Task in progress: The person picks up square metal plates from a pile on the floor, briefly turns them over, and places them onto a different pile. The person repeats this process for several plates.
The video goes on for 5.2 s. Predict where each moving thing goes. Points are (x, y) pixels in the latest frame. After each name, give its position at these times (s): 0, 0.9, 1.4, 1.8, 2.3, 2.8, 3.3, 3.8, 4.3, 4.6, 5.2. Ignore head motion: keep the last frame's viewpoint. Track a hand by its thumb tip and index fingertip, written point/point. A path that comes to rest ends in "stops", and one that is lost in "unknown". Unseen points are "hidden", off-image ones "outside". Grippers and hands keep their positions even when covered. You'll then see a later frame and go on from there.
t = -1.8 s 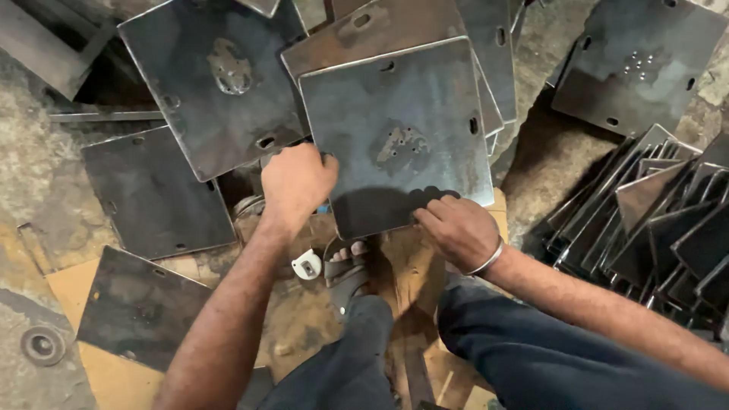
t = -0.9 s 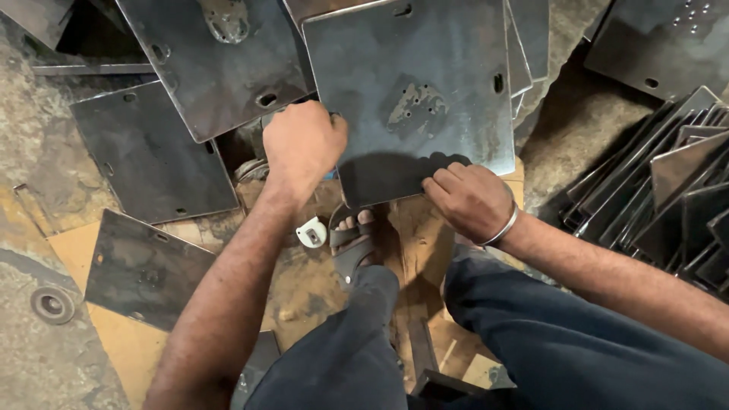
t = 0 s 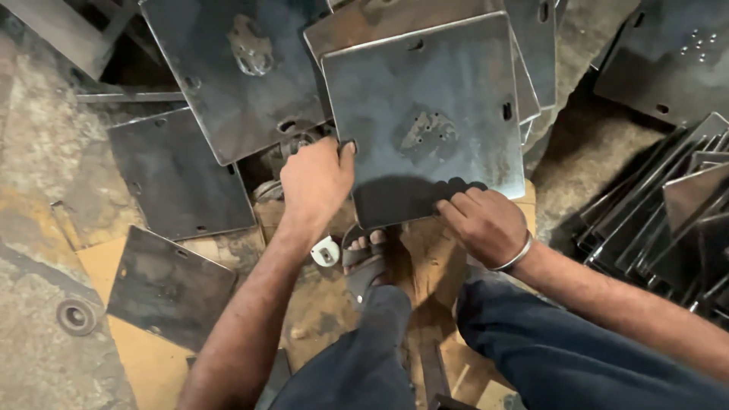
square blue-grey steel plate with slots and drilled centre holes: (426, 123) (434, 132) (427, 128) (416, 132) (417, 134) (418, 136) (411, 136) (419, 136) (425, 143) (441, 133) (436, 138)
left hand: (352, 145)/(335, 158) (395, 57)/(382, 37) (340, 154)/(361, 147) (337, 151)/(363, 147) (332, 154)/(359, 149) (343, 161)/(337, 170) (341, 168)/(320, 181) (342, 178)/(323, 199) (380, 254)/(350, 216) (377, 251)/(352, 217) (376, 249)/(355, 212)
right hand: (451, 223)/(441, 207) (450, 228)/(447, 213) (447, 223)/(443, 211) (445, 226)/(438, 213) (441, 231)/(440, 220) (520, 134)/(528, 124) (503, 133)/(519, 132) (514, 142)/(527, 137) (512, 224)/(536, 185) (513, 218)/(535, 193) (513, 218)/(536, 181)

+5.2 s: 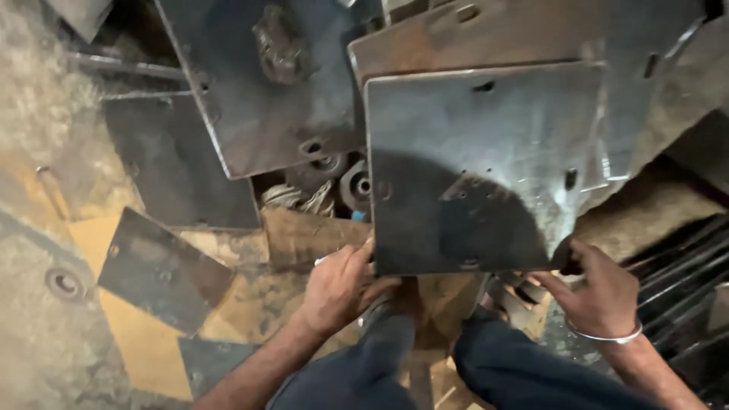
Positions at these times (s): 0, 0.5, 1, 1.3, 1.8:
left hand: (390, 277)/(377, 235) (393, 195)/(383, 180) (397, 196)/(398, 190) (398, 197)/(402, 184) (361, 214)/(361, 210)
right hand: (536, 273)/(569, 241) (575, 223)/(592, 191) (573, 219)/(590, 186) (570, 220)/(587, 187) (530, 256)/(548, 259)

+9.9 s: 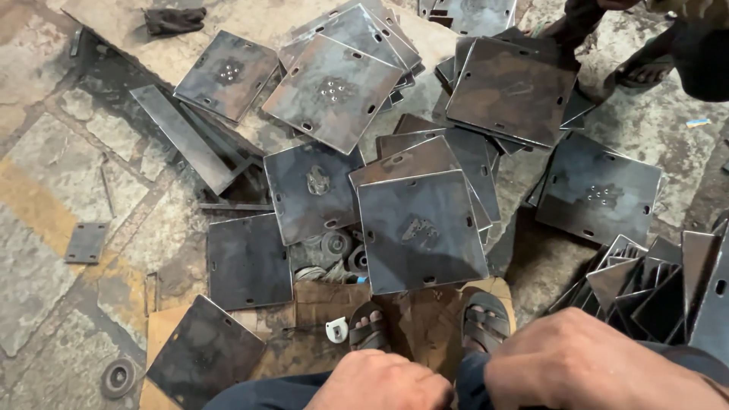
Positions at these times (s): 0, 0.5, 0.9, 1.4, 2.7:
left hand: (428, 403)/(422, 400) (432, 407)/(422, 403) outside/(428, 404) (432, 407)/(420, 403) (411, 401)/(408, 392)

